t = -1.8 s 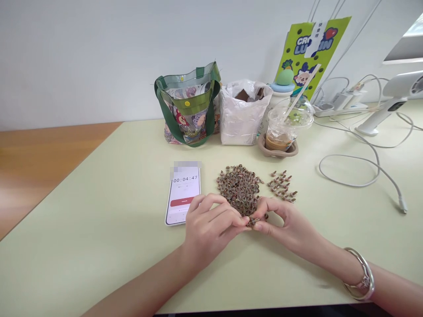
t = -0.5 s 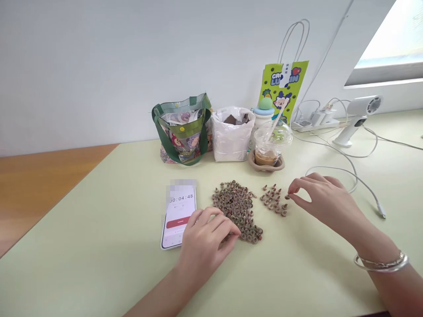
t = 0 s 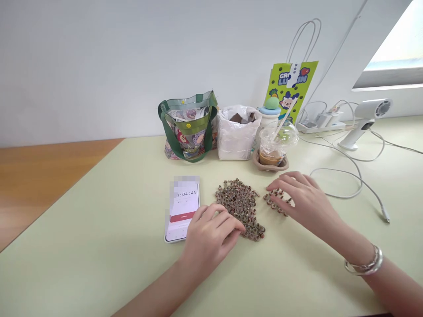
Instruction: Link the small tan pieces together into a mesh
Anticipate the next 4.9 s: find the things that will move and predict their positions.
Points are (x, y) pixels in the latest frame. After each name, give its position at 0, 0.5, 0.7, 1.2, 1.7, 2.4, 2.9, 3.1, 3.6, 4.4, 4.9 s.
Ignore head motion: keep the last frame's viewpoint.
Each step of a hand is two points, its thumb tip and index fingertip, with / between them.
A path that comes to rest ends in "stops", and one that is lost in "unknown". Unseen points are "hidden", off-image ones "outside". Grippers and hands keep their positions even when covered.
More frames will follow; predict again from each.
small tan piece: hidden hidden (259, 188) (243, 228) (243, 224) (244, 222) (243, 225) stops
left hand: (237, 224)/(242, 231) (237, 227)/(243, 233) (237, 228)/(242, 233) (245, 230)/(240, 227) (240, 224)/(239, 223) (241, 223)/(236, 221) (242, 228)/(237, 227) (244, 231)/(237, 229) (244, 231)/(238, 230) (242, 229)/(241, 234) (243, 227)/(242, 233)
right hand: (273, 196)/(272, 192) (258, 191)/(262, 192) (263, 189)/(266, 190) (248, 230)/(249, 232) (251, 223)/(250, 224) (252, 220)/(253, 220) (246, 224)/(249, 226) (247, 224)/(250, 228) (246, 228)/(249, 230) (246, 227)/(249, 229) (246, 227)/(247, 225)

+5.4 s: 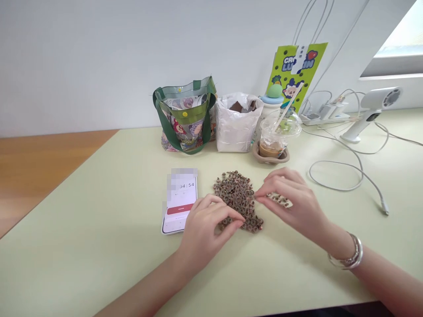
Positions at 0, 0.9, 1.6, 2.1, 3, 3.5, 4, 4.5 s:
small tan piece: hidden hidden (253, 187) (242, 212) (239, 223) (240, 217) (240, 219) (240, 226)
left hand: (240, 220)/(242, 224) (247, 230)/(246, 231) (242, 224)/(245, 226) (240, 218)/(240, 210) (237, 218)/(230, 227) (234, 216)/(228, 219) (236, 217)/(229, 223) (243, 223)/(231, 230)
right hand: (258, 197)/(259, 198) (276, 180)/(276, 176) (258, 188)/(257, 188) (248, 214)/(247, 216) (241, 227)/(245, 222) (247, 217)/(249, 214) (244, 220)/(245, 218) (241, 225)/(249, 228)

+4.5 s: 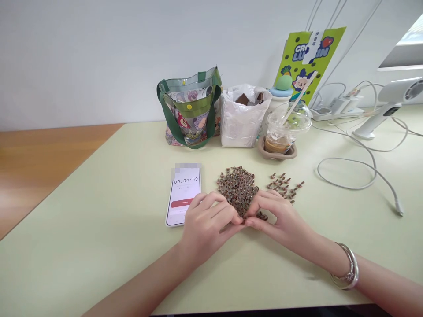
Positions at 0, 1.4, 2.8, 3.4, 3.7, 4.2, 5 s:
small tan piece: hidden hidden hidden (256, 195) (247, 214) (245, 210) (243, 212)
left hand: (246, 218)/(235, 225) (245, 215)/(233, 218) (241, 217)/(246, 222) (237, 211)/(243, 214) (243, 213)/(247, 213) (240, 211)/(235, 212) (243, 213)/(235, 214)
right hand: (245, 220)/(253, 223) (251, 215)/(253, 216) (264, 189)/(258, 188) (259, 195)/(258, 191) (247, 219)/(247, 214) (251, 213)/(247, 206) (250, 214)/(248, 210)

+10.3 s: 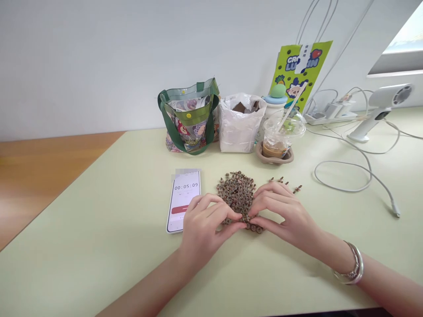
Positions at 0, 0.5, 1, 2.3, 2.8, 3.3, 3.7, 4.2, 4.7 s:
small tan piece: (246, 219) (286, 172) (295, 185) hidden hidden hidden hidden hidden hidden
left hand: (245, 220)/(236, 220) (244, 224)/(242, 229) (249, 232)/(244, 235) (239, 214)/(239, 213) (239, 216)/(239, 217) (239, 216)/(238, 219) (238, 216)/(237, 219) (242, 218)/(239, 220) (243, 218)/(237, 219)
right hand: (252, 218)/(253, 218) (293, 172)/(295, 172) (297, 178)/(297, 181) (252, 216)/(250, 217) (249, 218)/(250, 220) (248, 218)/(250, 217) (247, 217)/(247, 217) (250, 214)/(246, 215) (248, 218)/(243, 216)

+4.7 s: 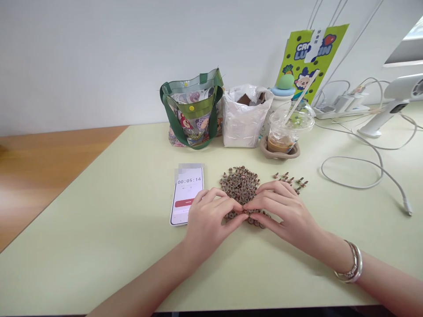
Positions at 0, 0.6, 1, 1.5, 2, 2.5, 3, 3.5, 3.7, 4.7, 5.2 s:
small tan piece: (247, 211) (249, 213) (250, 212) (250, 211) (252, 210) (251, 208) (255, 202) (252, 209) (250, 212) (252, 220) (253, 221)
left hand: (246, 213)/(240, 213) (247, 215)/(242, 215) (248, 214)/(242, 218) (246, 213)/(242, 215) (246, 213)/(242, 215) (245, 212)/(241, 212) (242, 209)/(239, 210) (246, 212)/(241, 213) (247, 214)/(242, 214) (251, 220)/(245, 222) (250, 223)/(247, 224)
right hand: (252, 213)/(247, 210) (256, 212)/(249, 213) (255, 212)/(250, 213) (255, 212)/(250, 212) (253, 212)/(253, 210) (254, 211)/(252, 208) (260, 202)/(258, 198) (252, 214)/(252, 210) (252, 216)/(252, 213) (251, 223)/(259, 224) (255, 221)/(258, 222)

